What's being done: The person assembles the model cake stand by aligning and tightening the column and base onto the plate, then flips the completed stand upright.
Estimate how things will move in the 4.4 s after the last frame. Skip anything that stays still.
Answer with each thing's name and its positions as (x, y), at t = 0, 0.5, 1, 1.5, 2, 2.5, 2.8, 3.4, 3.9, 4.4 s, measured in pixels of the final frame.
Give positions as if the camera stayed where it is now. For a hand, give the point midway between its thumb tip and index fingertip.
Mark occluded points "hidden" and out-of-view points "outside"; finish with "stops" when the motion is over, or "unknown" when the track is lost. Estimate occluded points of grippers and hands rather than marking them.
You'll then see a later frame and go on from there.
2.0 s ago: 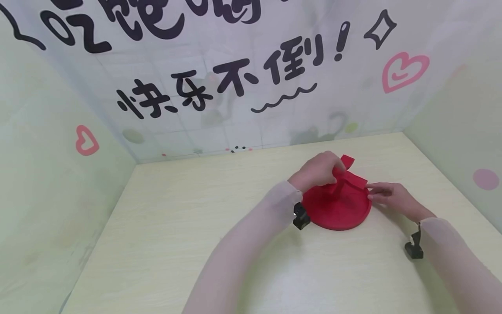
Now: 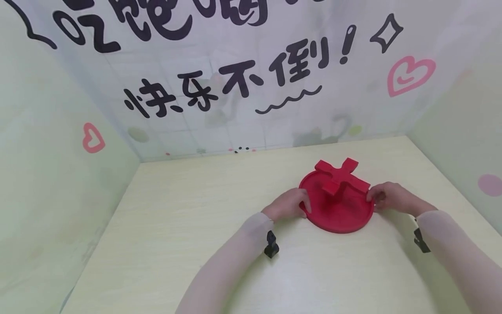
red model cake stand: (338, 197) (337, 194) (337, 189) (336, 184) (332, 174) (333, 167) (333, 166) (332, 174) (330, 181) (329, 187)
left hand: (300, 213) (298, 209) (297, 202) (296, 193) (292, 181) (293, 168) (291, 160) (286, 155) (284, 158) (284, 166)
right hand: (360, 204) (359, 204) (360, 201) (361, 197) (360, 184) (362, 170) (362, 164) (360, 160) (357, 162) (352, 169)

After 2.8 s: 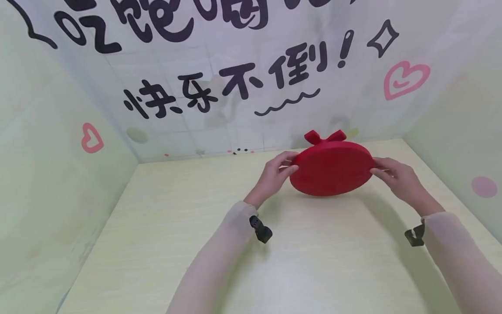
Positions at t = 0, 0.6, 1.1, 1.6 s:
red model cake stand: (331, 167) (330, 176) (328, 182) (328, 188)
right hand: (360, 166) (358, 161) (354, 163) (350, 170)

